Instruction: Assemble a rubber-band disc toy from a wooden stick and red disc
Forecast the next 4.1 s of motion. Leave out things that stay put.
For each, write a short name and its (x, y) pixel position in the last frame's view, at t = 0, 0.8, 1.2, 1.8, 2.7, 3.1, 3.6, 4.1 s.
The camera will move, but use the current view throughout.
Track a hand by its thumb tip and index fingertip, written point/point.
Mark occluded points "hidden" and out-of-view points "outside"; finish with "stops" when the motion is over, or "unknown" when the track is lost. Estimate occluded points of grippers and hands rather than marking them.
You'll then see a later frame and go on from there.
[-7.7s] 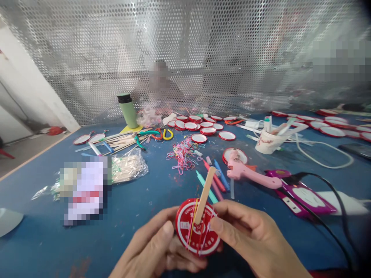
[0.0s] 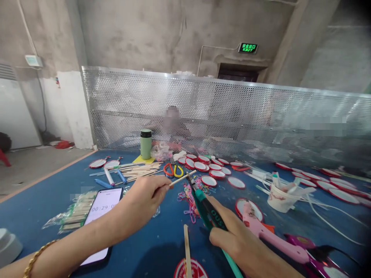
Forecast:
green-handled cutting pliers: (203, 205) (195, 207) (188, 208) (184, 192) (188, 194) (189, 194) (185, 205) (196, 222)
thin wooden skewer: (179, 179) (174, 188) (171, 190) (170, 175) (173, 175) (174, 177) (170, 193) hidden
left hand: (168, 185)/(165, 200) (162, 192)/(166, 202) (167, 193)/(166, 201) (167, 179)/(171, 184) (174, 180)/(173, 188) (175, 180)/(173, 189) (164, 195)/(169, 185) (181, 229)/(191, 193)
right hand: (212, 231)/(199, 192) (189, 208)/(188, 210) (183, 207)/(186, 213) (182, 201)/(184, 201) (188, 208)/(180, 191) (190, 210)/(183, 196) (187, 217)/(187, 219) (180, 216)/(182, 222)

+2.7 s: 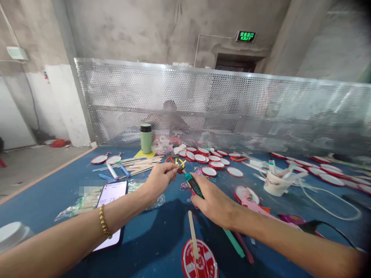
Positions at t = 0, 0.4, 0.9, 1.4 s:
green-handled cutting pliers: (192, 183) (193, 184) (190, 194) (200, 208)
thin wooden skewer: (177, 167) (178, 168) (174, 184) hidden
left hand: (179, 171)/(177, 178) (179, 171)/(177, 180) (169, 186)/(173, 177) (187, 215)/(196, 183)
right hand: (193, 196)/(185, 181) (195, 198)/(187, 186) (192, 204)/(193, 206) (186, 204)/(187, 209)

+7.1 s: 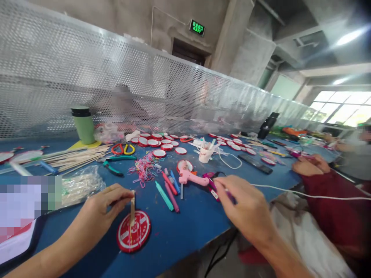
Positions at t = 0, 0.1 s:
right hand: (217, 182)/(213, 182) (199, 181)/(197, 182)

